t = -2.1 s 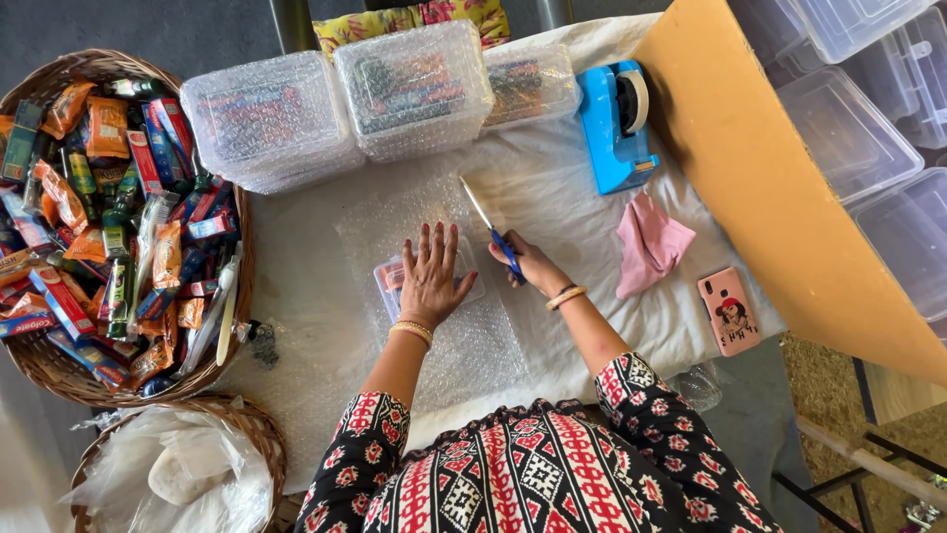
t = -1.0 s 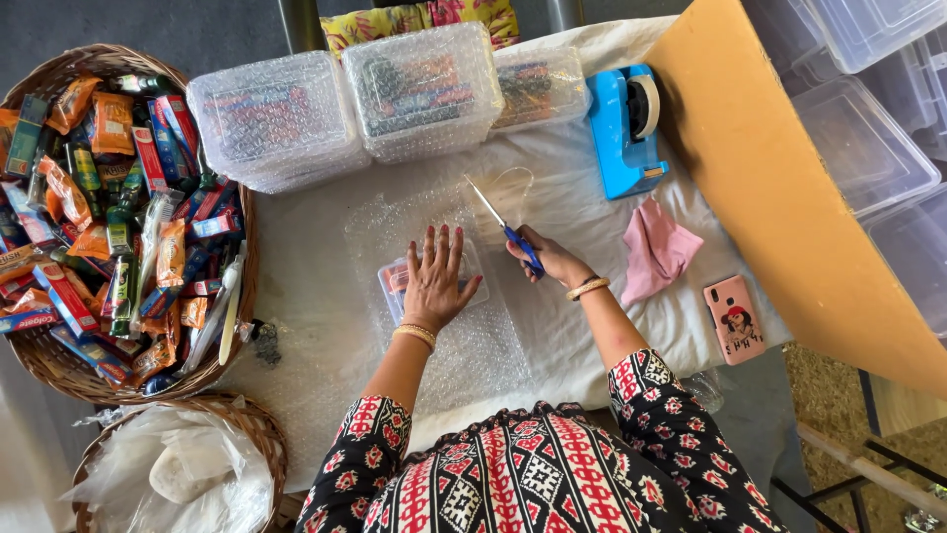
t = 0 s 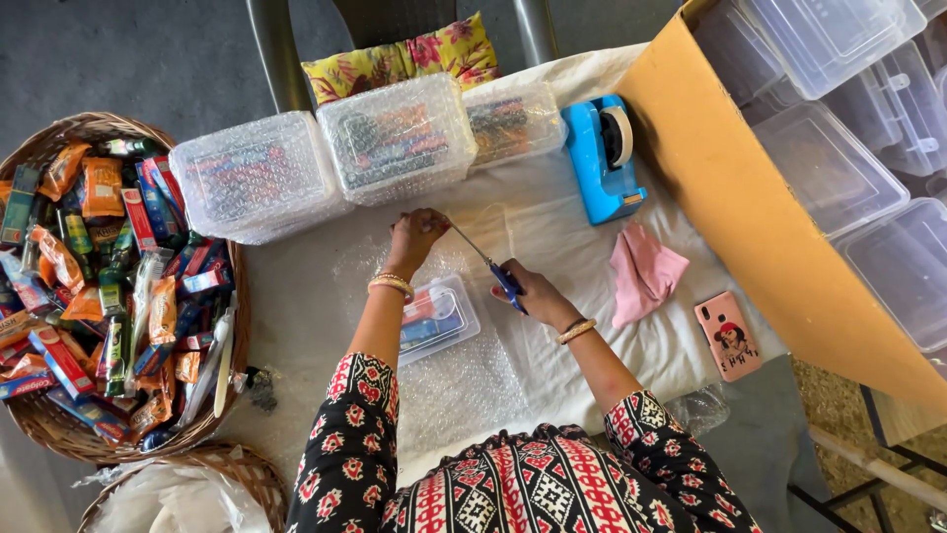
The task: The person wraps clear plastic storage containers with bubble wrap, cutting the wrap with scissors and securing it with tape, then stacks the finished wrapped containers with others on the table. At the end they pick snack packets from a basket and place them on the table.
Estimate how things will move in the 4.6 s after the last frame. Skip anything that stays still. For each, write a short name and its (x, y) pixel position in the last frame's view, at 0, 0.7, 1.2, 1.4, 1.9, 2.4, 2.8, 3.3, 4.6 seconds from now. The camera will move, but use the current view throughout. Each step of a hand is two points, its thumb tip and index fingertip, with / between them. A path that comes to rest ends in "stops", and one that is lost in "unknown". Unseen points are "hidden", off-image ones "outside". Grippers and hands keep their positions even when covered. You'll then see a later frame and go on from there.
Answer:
blue-handled scissors: (493, 266) (534, 262) (584, 241) stops
narrow strip of clear wrap: (502, 244) (502, 244) (537, 256) (518, 265) (679, 427) (649, 427) hidden hidden hidden
left hand: (448, 226)/(443, 222) (436, 226)/(431, 212) (428, 357)/(413, 332) (427, 373)/(406, 348) (420, 381)/(409, 356) (429, 411)/(422, 387) (440, 437)/(427, 406) (405, 385)/(389, 371) (446, 437)/(432, 407)
right hand: (492, 291)/(503, 275) (529, 282)/(544, 265) (542, 272)/(556, 250) (535, 281)/(537, 276) (723, 433)/(723, 434) (764, 425)/(762, 422) (748, 385)/(754, 382) (561, 350)/(557, 340) (495, 422)/(482, 394)

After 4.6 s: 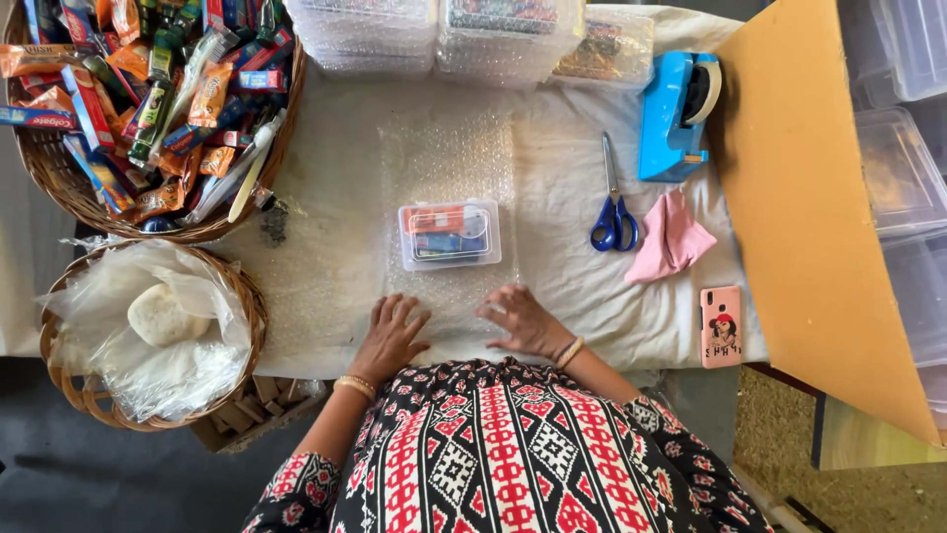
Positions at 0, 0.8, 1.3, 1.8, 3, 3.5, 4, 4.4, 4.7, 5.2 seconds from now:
left hand: (430, 343)/(426, 310) (392, 228)/(387, 226) (402, 242)/(390, 242) (400, 238)/(387, 240) (457, 274)/(460, 239) (457, 276)/(460, 237) (455, 279)/(452, 264) (444, 293)/(452, 274) (425, 275)/(446, 249) (434, 277)/(449, 252)
right hand: (485, 341)/(482, 310) (489, 236)/(496, 217) (478, 239)/(484, 211) (476, 225)/(485, 216) (462, 152)/(457, 115) (453, 192)/(460, 183) (467, 261)/(457, 248) (470, 274)/(455, 247) (477, 272)/(464, 257) (487, 274)/(473, 260)

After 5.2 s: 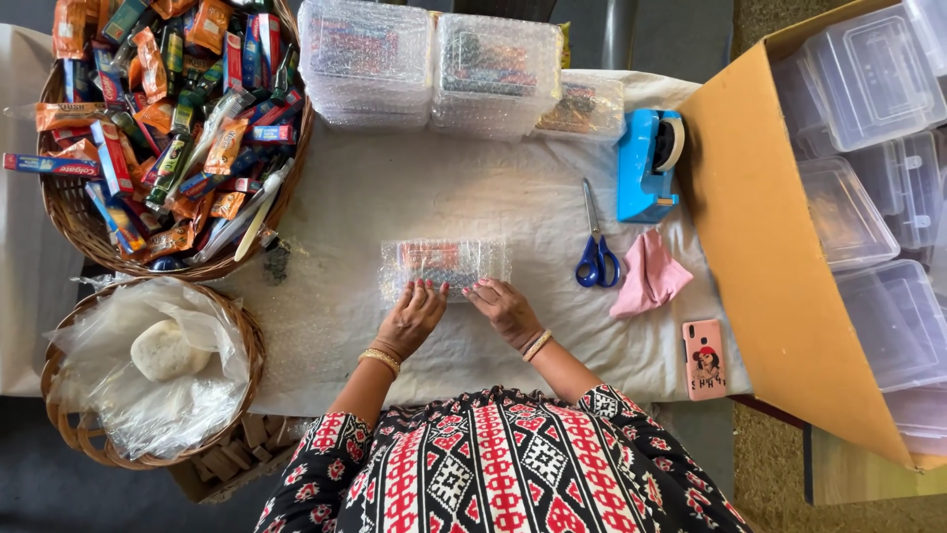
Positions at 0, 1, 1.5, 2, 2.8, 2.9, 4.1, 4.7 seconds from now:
small clear plastic container of toiletries: (445, 269) (446, 236) stops
bubble wrap sheet: (445, 269) (446, 236) stops
piece of clear tape: hidden hidden hidden hidden (654, 191) (655, 200) (477, 258) (475, 255)
left hand: (429, 306)/(444, 281) (429, 280)/(448, 253) (420, 283)/(449, 254) (420, 287)/(442, 253) stops
right hand: (480, 301)/(466, 288) (478, 273)/(466, 257) (483, 272)/(468, 256) (518, 257)/(516, 238) (659, 188)/(661, 190) (662, 192)/(664, 194) (467, 257)/(473, 262) (464, 257)/(475, 260)

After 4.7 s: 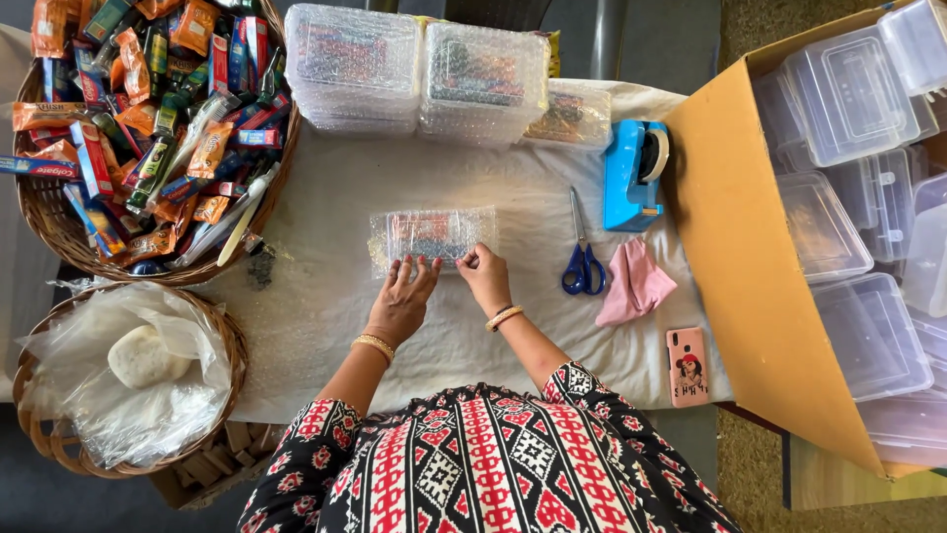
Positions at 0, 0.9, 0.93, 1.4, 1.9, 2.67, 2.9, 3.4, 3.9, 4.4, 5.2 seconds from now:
small clear plastic container of toiletries: (434, 241) (434, 241) (434, 241) (431, 232) (460, 249) (461, 243) (455, 245) stops
bubble wrap sheet: (434, 241) (434, 236) (433, 236) (431, 231) (459, 248) (460, 240) (453, 241) stops
left hand: (416, 293)/(436, 258) (417, 297)/(437, 255) (417, 298)/(436, 255) (415, 267)/(418, 235) (432, 264)/(416, 228) (451, 261)/(428, 217) (449, 252)/(428, 225) (444, 243)/(426, 233) (443, 243)/(424, 234) (442, 246)/(420, 229) (424, 253)/(424, 242)
right hand: (457, 259)/(467, 262) (466, 265)/(481, 250) (467, 264)/(481, 249) (472, 260)/(494, 248) (485, 256)/(510, 255) (471, 263)/(479, 227) (467, 266)/(473, 225) (472, 240)/(489, 228) (478, 240)/(480, 221) (460, 253)/(466, 217) (462, 251)/(473, 227)

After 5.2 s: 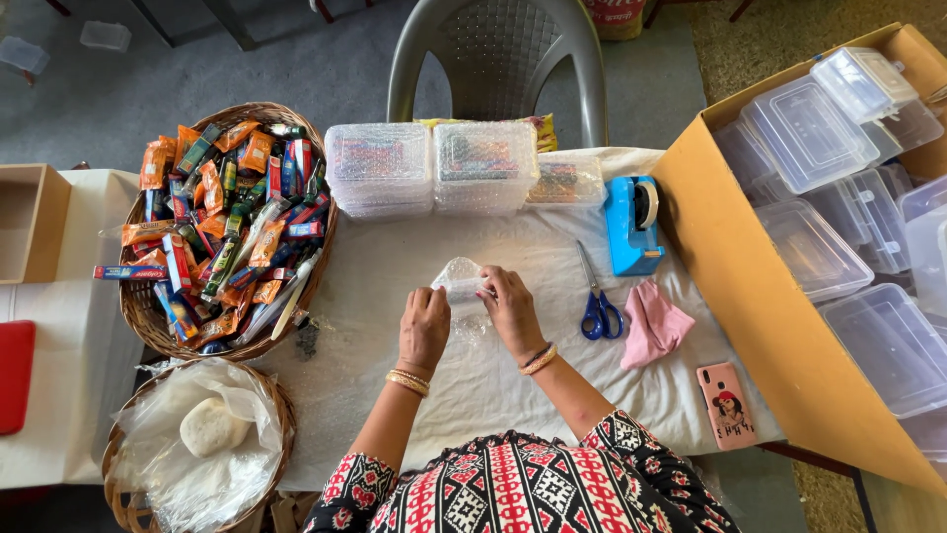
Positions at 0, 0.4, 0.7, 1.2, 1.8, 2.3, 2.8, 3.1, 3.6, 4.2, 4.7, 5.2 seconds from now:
left hand: (445, 301)/(443, 290) (442, 324)/(443, 295) (441, 324)/(442, 293) (453, 307)/(448, 299) (450, 302)/(445, 292) (443, 321)/(446, 299) (444, 325)/(448, 310) (449, 327)/(472, 299) stops
right hand: (478, 294)/(484, 271) (479, 292)/(485, 276) (477, 293)/(472, 265) (479, 291)/(471, 256) (482, 293)/(478, 288) (481, 312)/(473, 296) (484, 317)/(475, 303) (493, 326)/(478, 304) (494, 289)/(496, 273) (483, 292)/(483, 278) (482, 299)/(480, 283) (480, 290)/(480, 282)

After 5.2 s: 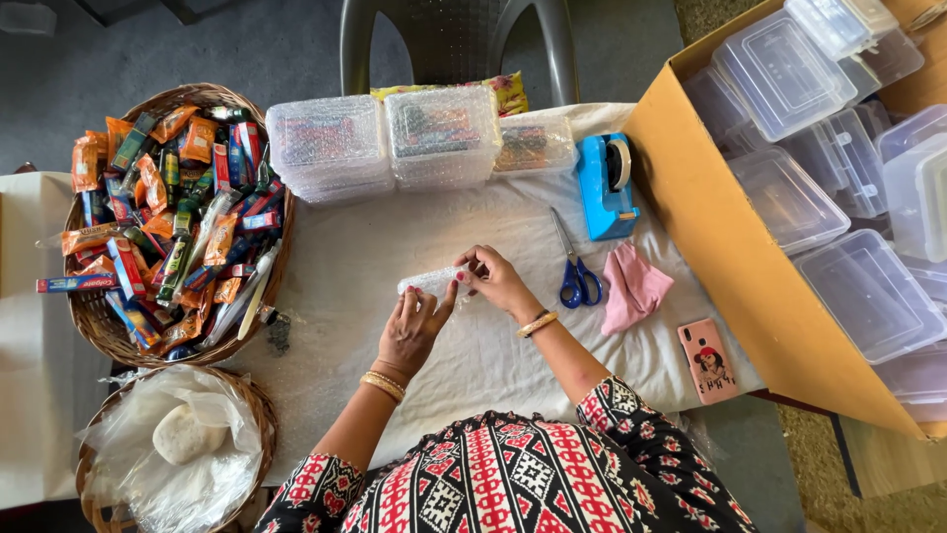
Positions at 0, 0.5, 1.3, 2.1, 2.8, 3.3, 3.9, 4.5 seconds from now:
piece of clear tape: hidden hidden (624, 207) (629, 226) (470, 284) (455, 289) hidden hidden
right hand: (457, 275)/(457, 268) (470, 266)/(467, 262) (626, 201)/(633, 204) (626, 226)/(630, 227) (471, 281)/(476, 284) (456, 288)/(467, 286) (464, 294)/(473, 276) (473, 293)/(456, 263)

